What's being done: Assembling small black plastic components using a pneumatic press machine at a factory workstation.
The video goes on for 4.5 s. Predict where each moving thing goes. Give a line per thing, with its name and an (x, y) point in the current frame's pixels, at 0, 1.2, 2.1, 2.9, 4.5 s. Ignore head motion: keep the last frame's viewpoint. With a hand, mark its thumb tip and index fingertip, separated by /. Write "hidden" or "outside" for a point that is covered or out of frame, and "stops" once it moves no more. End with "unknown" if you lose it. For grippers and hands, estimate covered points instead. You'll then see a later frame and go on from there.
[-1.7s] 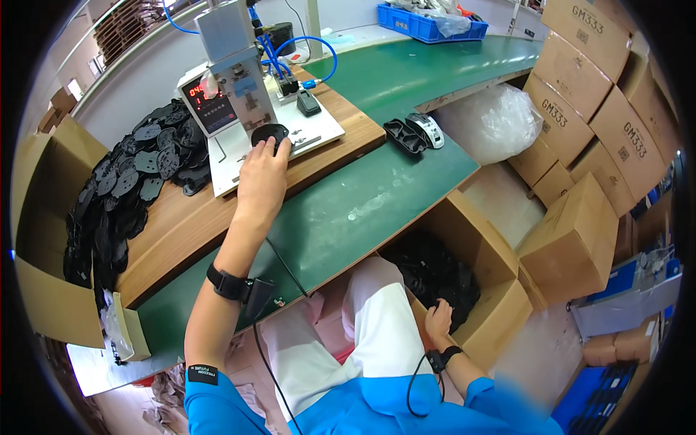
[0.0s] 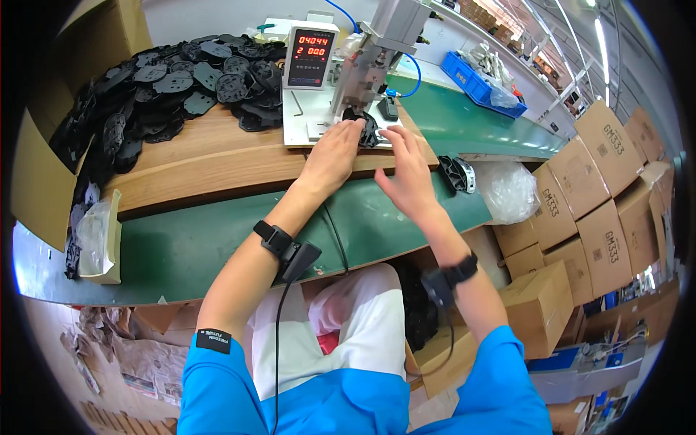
black oval plastic plate: (361, 126) (358, 127) (359, 118) (424, 335) (412, 320)
black oval plastic plate: hidden (254, 137) (261, 156) (280, 158) (356, 121)
left hand: (354, 145)/(361, 122) (248, 166)/(254, 150) (261, 166)/(264, 141) (270, 166)/(286, 147) (351, 143)/(365, 130)
right hand: (383, 164)/(384, 137) (372, 147)/(367, 133) (374, 134)/(370, 122) (421, 335)/(425, 329) (404, 325)/(409, 325)

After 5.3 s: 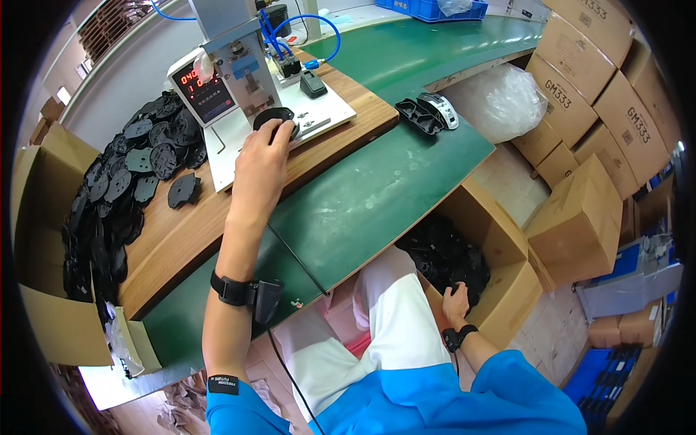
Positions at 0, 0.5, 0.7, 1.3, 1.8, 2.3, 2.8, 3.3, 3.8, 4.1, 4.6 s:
black oval plastic plate: (184, 190) (184, 190) (184, 190) (184, 190) (184, 190) (184, 190) (184, 190) (184, 190) (204, 195) (212, 198) (180, 179)
left hand: (286, 146)/(289, 125) (282, 150)/(288, 123) (281, 153)/(287, 126) (271, 156)/(284, 126) (275, 154)/(275, 112) (296, 152)/(281, 128) (283, 151)/(277, 124) (212, 154)/(206, 130) (203, 205)/(189, 179) (219, 208)/(207, 174) (194, 183)/(181, 170)
right hand: (451, 287)/(458, 284) (451, 286)/(458, 284) (451, 287)/(457, 285) (450, 287)/(457, 284) (447, 285)/(458, 282) (337, 272)/(317, 259) (306, 148)/(280, 116) (303, 145)/(291, 131) (300, 146)/(289, 133) (300, 144)/(289, 132) (295, 129)/(286, 118)

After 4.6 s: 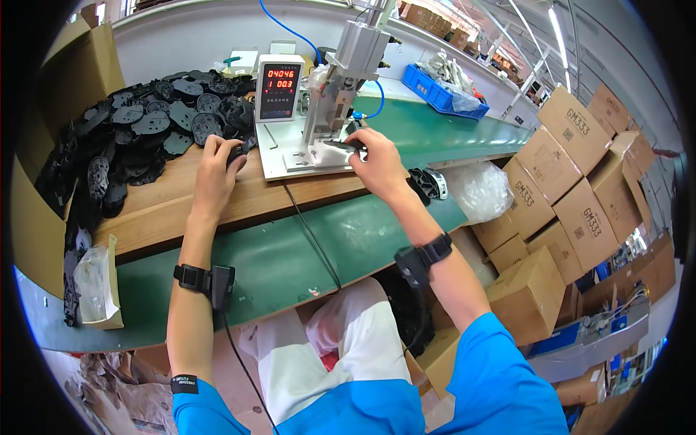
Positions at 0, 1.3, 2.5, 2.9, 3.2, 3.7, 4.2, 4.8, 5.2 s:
black oval plastic plate: (346, 146) (402, 331) (404, 329) hidden hidden hidden hidden hidden hidden
black oval plastic plate: (239, 150) (337, 149) (334, 147) (334, 149) (333, 149) (333, 149) (331, 148) (332, 151) (331, 154)
left hand: (242, 161)/(238, 143) (320, 171)/(338, 156) (325, 170)/(336, 152) (317, 169)/(329, 152) (321, 169)/(328, 156) (328, 165)/(332, 159) (334, 170)/(337, 141) (331, 173)/(331, 153) (242, 173)/(235, 149)
right hand: (353, 158)/(350, 147) (395, 331)/(401, 327) (398, 331)/(403, 327) (398, 331)/(404, 327) (399, 330)/(405, 325) (412, 290)/(415, 277) (345, 173)/(344, 154) (346, 170)/(343, 157) (346, 166)/(340, 157)

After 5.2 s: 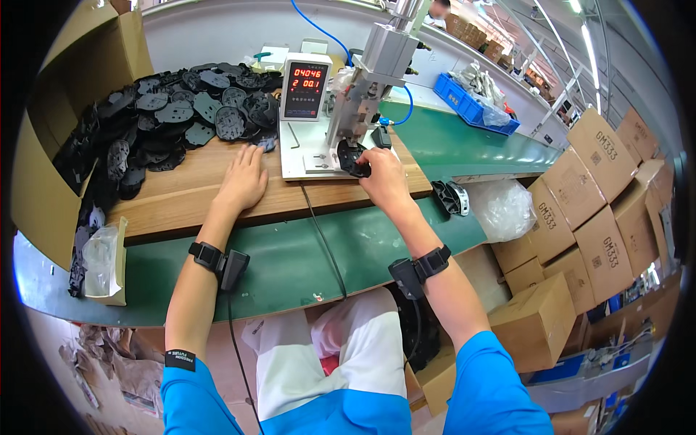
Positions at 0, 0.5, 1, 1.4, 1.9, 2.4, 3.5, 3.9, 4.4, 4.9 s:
black oval plastic plate: (352, 158) (358, 157) (356, 155) (356, 154) (394, 274) (422, 374) hidden hidden hidden hidden
black oval plastic plate: (264, 141) (259, 153) (264, 146) (269, 146) (333, 163) (358, 148) (356, 155) stops
black oval plastic plate: hidden hidden hidden hidden hidden hidden hidden hidden (212, 136) (194, 167)
left hand: (261, 169)/(256, 144) (271, 168)/(262, 159) (269, 161)/(263, 149) (267, 163)/(270, 143) (315, 187)/(340, 173) (340, 173)/(362, 158) (342, 178)/(360, 138) (342, 172)/(352, 135) (230, 162)/(226, 139) (222, 176)/(216, 161)
right hand: (367, 171)/(361, 162) (372, 173)/(366, 162) (371, 172)/(365, 161) (370, 172)/(366, 160) (400, 284)/(409, 276) (419, 376)/(423, 370) (367, 188)/(365, 159) (366, 166)/(363, 163) (367, 169)/(361, 163) (372, 175)/(366, 161)

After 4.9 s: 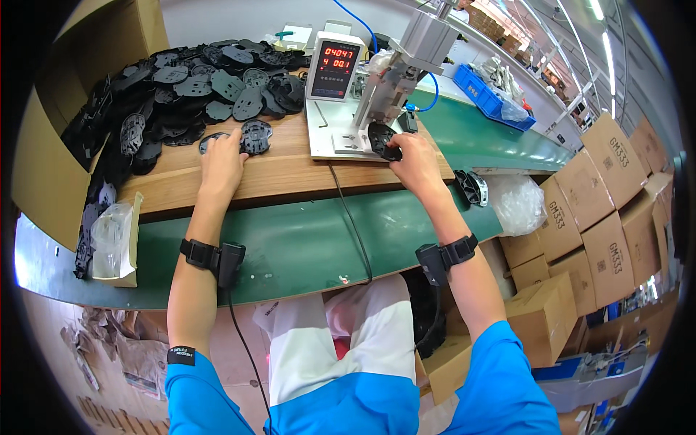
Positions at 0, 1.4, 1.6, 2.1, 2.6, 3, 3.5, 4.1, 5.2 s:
black oval plastic plate: (384, 141) (440, 283) (437, 340) (419, 341) (422, 338) hidden hidden hidden hidden
black oval plastic plate: (214, 144) (349, 137) (376, 136) (378, 134) (380, 136) stops
black oval plastic plate: (256, 137) (252, 137) (252, 137) (252, 137) (252, 137) (252, 137) (252, 137) (252, 137) (280, 144)
left hand: (243, 154)/(238, 138) (329, 163)/(357, 148) (361, 157)/(385, 146) (370, 155)/(383, 141) (373, 156)/(387, 142) (368, 158)/(381, 136) (369, 159)/(380, 135) (341, 151)/(362, 106) (273, 154)/(279, 134)
right hand: (397, 160)/(392, 146) (442, 290)/(449, 280) (433, 341)/(436, 333) (417, 342)/(422, 335) (418, 343)/(426, 336) (424, 325)/(430, 314) (407, 192)/(410, 161) (391, 163)/(387, 146) (389, 161)/(386, 146)

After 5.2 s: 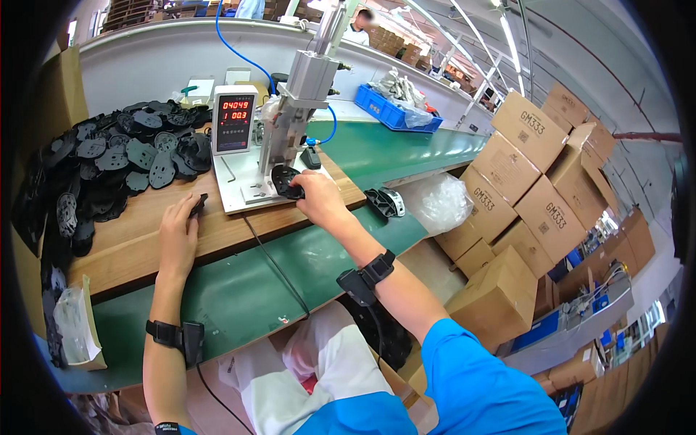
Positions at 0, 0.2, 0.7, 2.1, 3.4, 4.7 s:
black oval plastic plate: (287, 182) (285, 182) (370, 300) hidden hidden hidden
black oval plastic plate: (198, 206) (193, 208) (240, 192) (286, 182) (277, 181) (321, 211)
black oval plastic plate: hidden hidden hidden hidden (160, 163) (252, 188)
left hand: (194, 216)/(195, 196) (194, 216)/(196, 196) (233, 222)/(253, 202) (280, 204)/(288, 177) (188, 173)/(173, 172) (245, 214)/(260, 196)
right hand: (301, 199)/(295, 186) (302, 198)/(295, 185) (377, 312)/(382, 300) (374, 308)/(376, 299) (298, 192)/(290, 187) (331, 228)/(332, 215)

